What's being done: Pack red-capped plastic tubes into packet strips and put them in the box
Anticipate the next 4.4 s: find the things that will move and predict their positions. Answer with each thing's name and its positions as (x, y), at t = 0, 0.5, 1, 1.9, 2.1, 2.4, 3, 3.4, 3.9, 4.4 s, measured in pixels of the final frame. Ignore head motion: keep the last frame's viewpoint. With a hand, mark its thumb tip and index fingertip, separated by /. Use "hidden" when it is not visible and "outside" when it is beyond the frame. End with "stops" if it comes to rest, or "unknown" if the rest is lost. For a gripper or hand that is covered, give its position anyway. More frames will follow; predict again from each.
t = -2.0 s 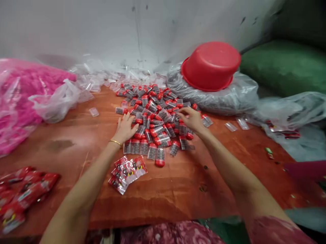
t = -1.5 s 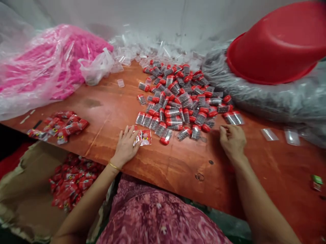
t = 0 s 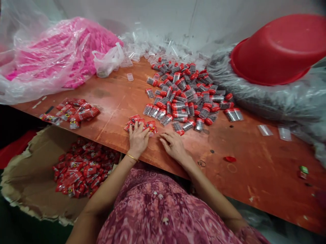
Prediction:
red printed packet: (151, 127) (153, 127) (151, 131) (158, 132) (153, 134) (154, 134) (153, 134) (156, 136) (153, 134) (147, 134)
red-capped plastic tube: (178, 128) (178, 128) (178, 128) (178, 128) (178, 128) (179, 131) (179, 138) (175, 147) (168, 144) (160, 139)
left hand: (150, 132)/(150, 130) (151, 132)/(144, 123) (154, 134)/(152, 133) (161, 133)/(159, 136) (158, 132)/(156, 135) (154, 131)/(153, 133) (153, 129)/(151, 135) (158, 130)/(158, 136) (160, 133)/(157, 135) (158, 134)/(155, 133)
right hand: (161, 139)/(158, 137) (155, 131)/(151, 136) (156, 134)/(152, 141) (163, 133)/(160, 139) (157, 132)/(162, 143) (164, 132)/(162, 140) (178, 141)/(179, 135) (175, 155)/(171, 142) (167, 150)/(165, 140) (158, 144)/(157, 133)

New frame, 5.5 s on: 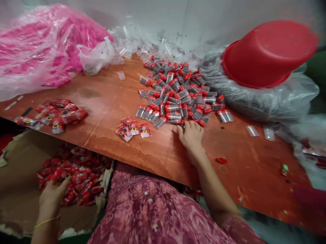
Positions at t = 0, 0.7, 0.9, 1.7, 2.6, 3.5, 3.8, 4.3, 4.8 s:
red printed packet: (145, 131) (145, 131) (147, 132) (154, 133) (153, 128) (151, 135) stops
red-capped plastic tube: (184, 125) (174, 134) (175, 135) (175, 135) (175, 135) (169, 149) (165, 150) (162, 152) (161, 150)
left hand: (71, 174)/(59, 175) (147, 135)/(150, 135) (146, 135)/(149, 137) (152, 136)/(150, 140) (158, 135)/(156, 136) (152, 134)/(150, 138) (156, 138)/(153, 141) (155, 137)/(154, 140) (159, 141)/(155, 138)
right hand: (177, 127)/(181, 123) (161, 142)/(159, 139) (157, 141)/(154, 138) (159, 132)/(157, 140) (159, 132)/(155, 138) (174, 150)/(167, 152) (169, 150)/(164, 152) (167, 152)/(162, 155) (165, 149)/(160, 154)

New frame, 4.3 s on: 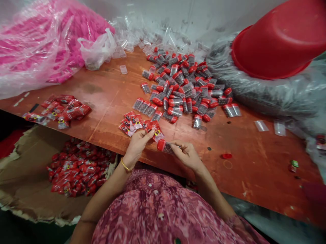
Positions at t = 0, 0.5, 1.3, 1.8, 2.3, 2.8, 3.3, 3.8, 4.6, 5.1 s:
red printed packet: (155, 131) (154, 131) (150, 127) (150, 129) (64, 164) hidden hidden hidden hidden hidden
red-capped plastic tube: (166, 146) (164, 144) (157, 138) (155, 137) hidden hidden hidden hidden hidden hidden
red-capped plastic tube: (171, 118) (171, 118) (171, 118) (171, 118) (171, 118) (171, 118) (171, 118) (171, 118) (174, 140) (173, 142)
left hand: (158, 131)/(157, 135) (162, 135)/(159, 133) (158, 133)/(156, 133) (154, 136)/(155, 140) (84, 162)/(77, 167) (143, 137)/(143, 129) (155, 131)/(156, 135) (154, 136)/(151, 136) (150, 132)/(147, 136) (151, 130)/(150, 136)
right hand: (170, 146)/(165, 149) (168, 143)/(164, 148) (159, 135)/(155, 138) (152, 140)/(158, 140) (169, 121)/(168, 116) (156, 130)/(160, 131) (156, 133)/(155, 136) (156, 134)/(153, 139) (173, 140)/(179, 142) (174, 146)/(172, 135)

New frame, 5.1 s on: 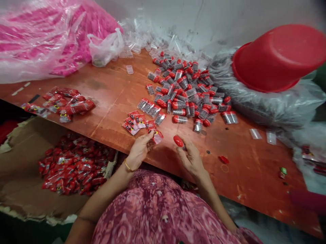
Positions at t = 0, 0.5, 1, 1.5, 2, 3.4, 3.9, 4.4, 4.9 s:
red-capped plastic tube: (179, 142) (170, 146) (171, 157) (174, 149) (168, 147) (176, 149) (171, 142) (171, 143) (169, 140)
left hand: (156, 129)/(154, 135) (163, 132)/(159, 138) (157, 131)/(154, 136) (159, 132)/(157, 136) (162, 134)/(159, 137) (172, 142)/(166, 139) (168, 139)/(166, 139) (170, 138)/(167, 140) (167, 138)/(167, 142)
right hand: (177, 147)/(175, 136) (171, 152)/(166, 140) (168, 162)/(174, 153) (174, 156)/(171, 144) (169, 154)/(168, 140) (170, 147)/(167, 146) (166, 144)/(165, 141) (164, 144)/(162, 144) (165, 141)/(164, 145)

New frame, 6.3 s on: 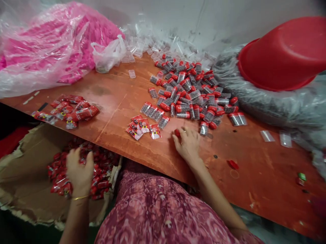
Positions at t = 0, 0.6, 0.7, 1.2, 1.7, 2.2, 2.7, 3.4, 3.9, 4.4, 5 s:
red printed packet: (155, 131) (155, 130) (156, 128) (158, 129) (159, 131) (159, 137) (160, 135) (164, 139) (163, 139) (165, 130) (163, 130)
red-capped plastic tube: (178, 133) (185, 133) (185, 133) (185, 133) (185, 133) (185, 133) (184, 132) (180, 153) (176, 153) (172, 141) (173, 143)
left hand: (93, 153)/(86, 148) (153, 136)/(151, 135) (153, 136)/(152, 135) (156, 136)/(156, 137) (160, 132)/(159, 137) (165, 137)/(161, 139) (161, 132)/(158, 135) (167, 136)/(163, 140) (167, 139)/(165, 141) (173, 148)/(167, 145) (174, 137)/(171, 141)
right hand: (171, 135)/(175, 130) (156, 134)/(159, 129) (156, 133)/(157, 130) (160, 131)/(162, 131) (165, 135)/(161, 134) (166, 137)/(161, 142) (190, 136)/(187, 130) (181, 157)/(179, 158) (176, 154)/(178, 158) (176, 145)/(172, 147) (175, 144)/(170, 144)

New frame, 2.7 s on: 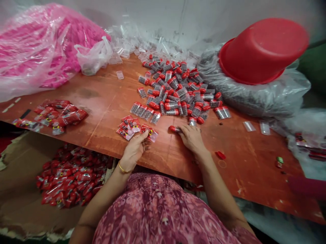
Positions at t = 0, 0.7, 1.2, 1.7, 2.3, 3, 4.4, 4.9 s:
red printed packet: (149, 134) (153, 137) (153, 137) (154, 128) (152, 128) (149, 131) hidden hidden
red-capped plastic tube: (175, 129) (169, 150) (166, 149) (162, 139) (163, 141) (160, 143) hidden hidden
red-capped plastic tube: (192, 121) (192, 121) (192, 121) (192, 121) (192, 121) (192, 121) (185, 124) (165, 133)
left hand: (151, 130)/(148, 134) (155, 134)/(153, 138) (156, 137)/(155, 139) (162, 145)/(158, 143) (162, 134)/(160, 138) (159, 135)/(159, 139) (68, 167)/(60, 164) (138, 127)/(138, 125)
right hand: (180, 132)/(177, 127) (170, 153)/(169, 154) (165, 150)/(168, 154) (165, 141)/(162, 144) (164, 141)/(160, 142) (160, 143)/(157, 145) (185, 128)/(184, 122) (163, 140)/(163, 133)

